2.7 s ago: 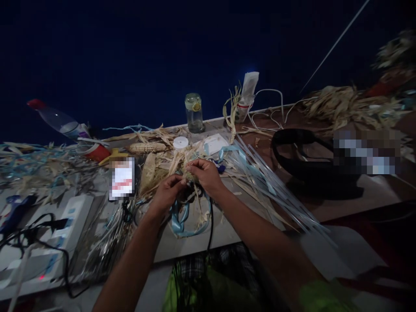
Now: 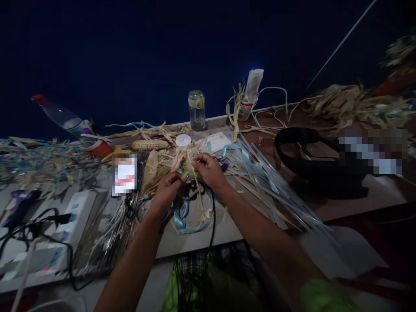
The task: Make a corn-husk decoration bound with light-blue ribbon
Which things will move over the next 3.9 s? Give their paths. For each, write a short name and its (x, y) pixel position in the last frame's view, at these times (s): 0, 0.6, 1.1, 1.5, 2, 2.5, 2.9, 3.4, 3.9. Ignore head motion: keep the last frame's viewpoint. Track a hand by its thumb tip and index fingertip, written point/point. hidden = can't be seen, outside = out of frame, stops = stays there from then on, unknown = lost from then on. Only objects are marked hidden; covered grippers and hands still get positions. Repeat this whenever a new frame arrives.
left hand: (186, 180)/(184, 182) (187, 180)/(185, 183) (186, 176)/(186, 176) (185, 175)/(185, 176) (187, 176)/(189, 177) (186, 177)/(189, 176) (187, 177)/(188, 177) (184, 177)/(184, 181) (185, 178)/(185, 182)
right hand: (193, 163)/(193, 163) (189, 176)/(187, 176) (190, 169)/(192, 167) (186, 172)/(189, 170) (184, 174)/(188, 171) (184, 172)/(189, 171) (183, 172)/(188, 172) (184, 171)/(187, 172) (186, 171)/(185, 168)

